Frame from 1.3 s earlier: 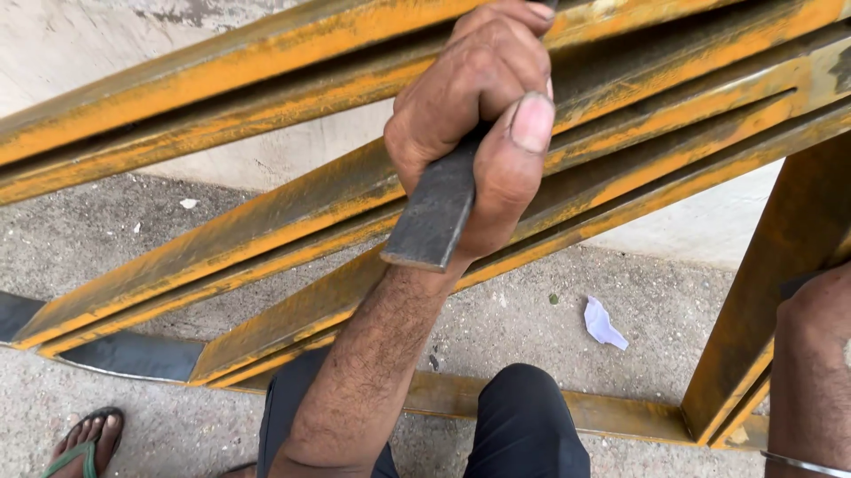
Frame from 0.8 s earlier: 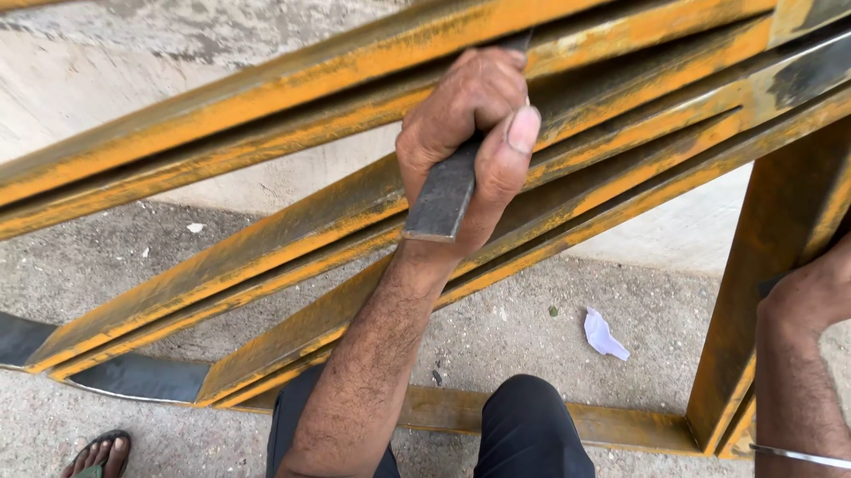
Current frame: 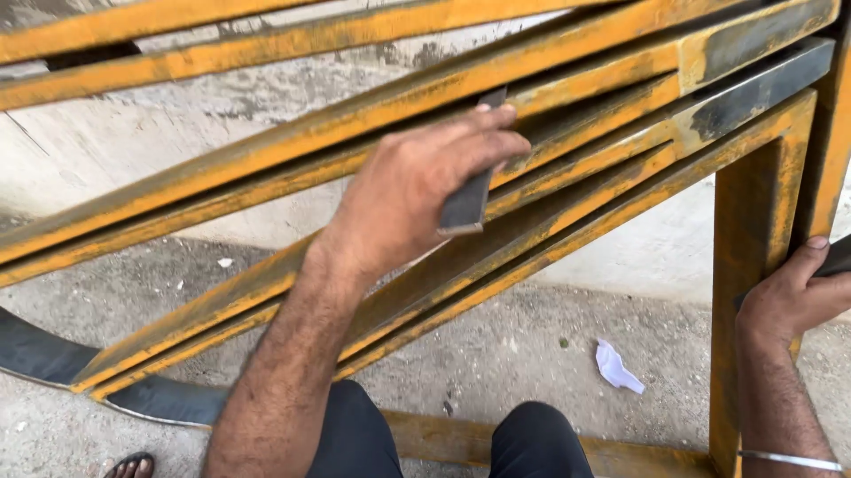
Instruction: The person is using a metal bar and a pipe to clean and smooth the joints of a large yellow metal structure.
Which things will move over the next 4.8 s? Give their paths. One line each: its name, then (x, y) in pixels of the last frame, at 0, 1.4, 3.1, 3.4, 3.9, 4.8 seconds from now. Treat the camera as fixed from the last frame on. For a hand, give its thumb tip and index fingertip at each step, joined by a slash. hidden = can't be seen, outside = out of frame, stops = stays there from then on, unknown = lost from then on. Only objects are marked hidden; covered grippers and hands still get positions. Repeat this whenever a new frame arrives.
flat steel chisel bar: (476, 173) (464, 181) (498, 170) (491, 178) (468, 186) (468, 174)
rusty square metal pipe: (836, 256) (467, 260) (482, 380) (499, 382) (527, 385) (468, 377)
left hand: (486, 209)/(518, 149) (487, 171)/(498, 140) (491, 181)/(527, 144) (490, 187)/(522, 147) (470, 185)/(496, 150) (484, 179)/(493, 151)
right hand: (810, 260)/(824, 256) (528, 359)/(541, 313) (537, 448)/(544, 399) (534, 420)/(546, 385) (549, 426)/(565, 388) (527, 414)/(540, 368)

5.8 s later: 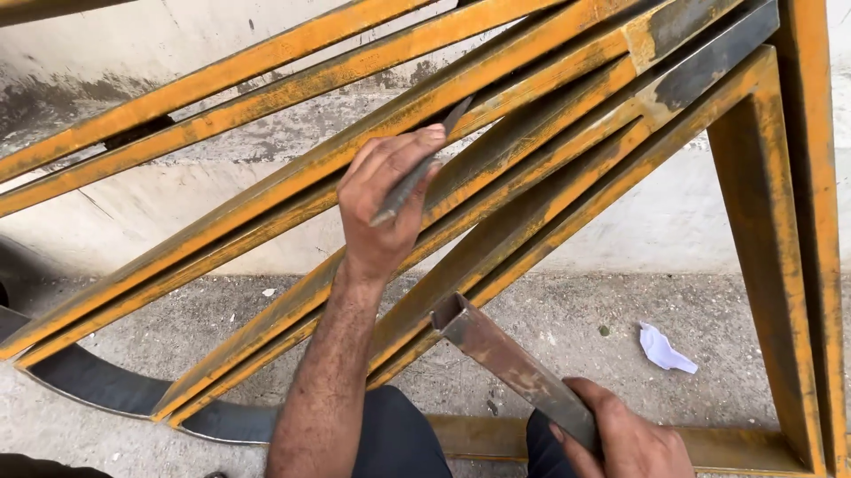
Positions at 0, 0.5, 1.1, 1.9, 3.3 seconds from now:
flat steel chisel bar: (418, 167) (450, 159) (461, 153) (458, 169) (441, 177)
rusty square metal pipe: (525, 376) (536, 363) (499, 378) (484, 387) (536, 377)
left hand: (439, 158)/(440, 134) (464, 163)/(468, 126) (474, 161)/(482, 121) (465, 172)/(475, 138) (461, 172)/(460, 145)
right hand: (556, 427)/(573, 374) (557, 411)/(580, 364) (547, 418)/(563, 366) (543, 419)/(554, 366) (564, 423)/(577, 397)

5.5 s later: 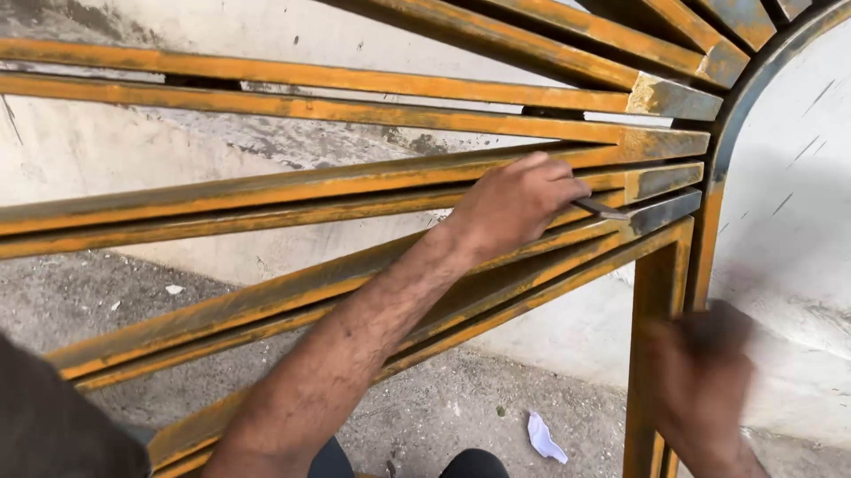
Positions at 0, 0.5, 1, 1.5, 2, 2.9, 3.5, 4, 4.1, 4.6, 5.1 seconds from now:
flat steel chisel bar: (585, 202) (472, 227) (458, 244) (434, 240) (470, 240) (514, 338) (544, 375) (541, 258) (523, 249) (522, 231) (523, 229)
rusty square metal pipe: (711, 332) (634, 394) (595, 424) (545, 450) (517, 452) (736, 358) (666, 349) (616, 400) (608, 408) (573, 419) (513, 372)
left hand: (556, 202)/(573, 190) (468, 230)/(489, 209) (490, 254)/(478, 237) (428, 248)/(429, 240) (471, 251)/(449, 223) (467, 331)/(458, 295) (538, 416)/(542, 393) (546, 275)/(562, 261) (538, 260)/(552, 245) (534, 236)/(548, 218) (527, 233)/(549, 215)

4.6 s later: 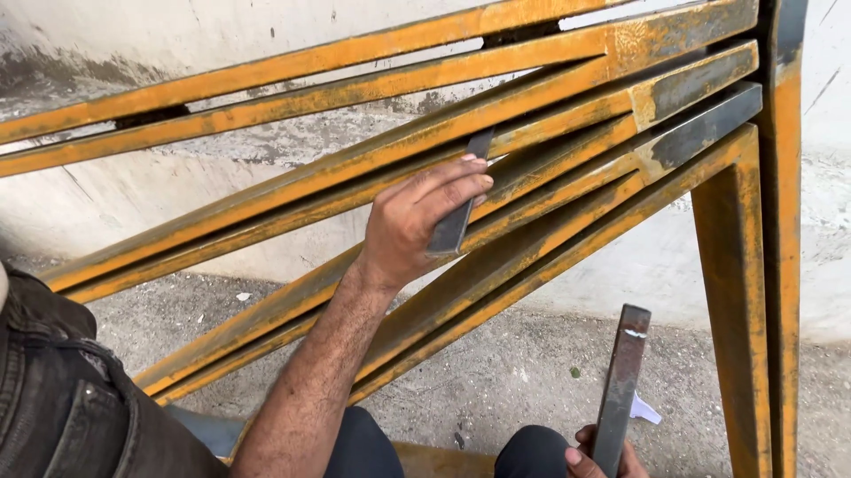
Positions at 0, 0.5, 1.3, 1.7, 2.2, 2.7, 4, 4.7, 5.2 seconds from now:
flat steel chisel bar: (461, 202) (468, 198) (480, 212) (479, 199) (472, 195) (472, 183) (482, 180) (470, 208) (425, 182)
rusty square metal pipe: (620, 392) (480, 365) (500, 334) (518, 316) (402, 403) (470, 259) (479, 303) hidden hidden
left hand: (482, 204)/(488, 180) (478, 200)/(494, 175) (484, 205)/(503, 184) (494, 202)/(503, 181) (488, 197)/(500, 169) (477, 196)/(490, 163) (503, 193)/(501, 155) (481, 217)/(482, 190) (452, 195)/(440, 161)
right hand: (570, 443)/(586, 431) (527, 407)/(542, 362) (545, 375)/(557, 317) (540, 381)/(554, 334) (520, 381)/(528, 316) (527, 345)/(531, 311) (540, 342)/(561, 305) unknown

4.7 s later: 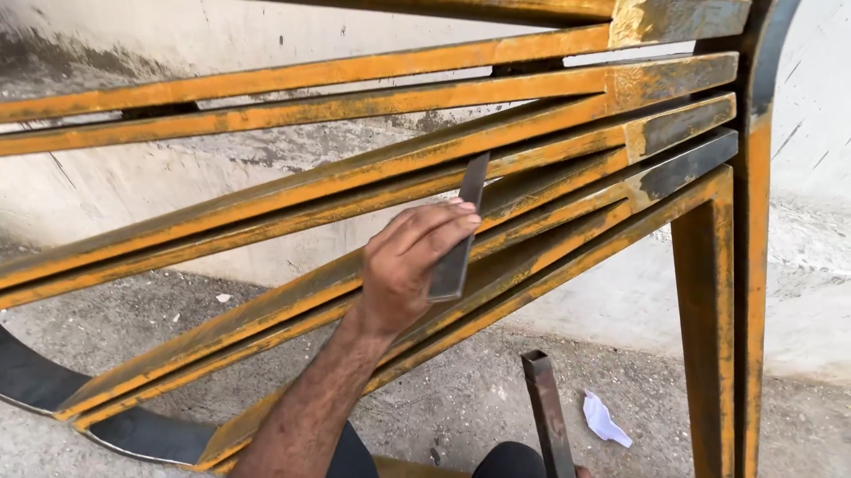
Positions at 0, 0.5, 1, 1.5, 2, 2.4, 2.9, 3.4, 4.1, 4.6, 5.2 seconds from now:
flat steel chisel bar: (460, 232) (415, 205) (398, 202) (413, 199) (418, 203) (387, 193) (376, 189) (394, 201) (394, 196) (399, 182) (404, 192)
rusty square metal pipe: hidden hidden (544, 451) (528, 464) (546, 454) (542, 448) (557, 455) (549, 456) (534, 449) (368, 272) (367, 259)
left hand: (469, 242)/(473, 216) (441, 219)/(431, 185) (421, 200)/(415, 181) (438, 200)/(433, 179) (448, 215)/(444, 196) (380, 199)/(385, 184) (353, 193)/(360, 188) (381, 206)/(384, 198) (388, 204)/(388, 192) (403, 195)/(395, 187) (418, 202)/(400, 194)

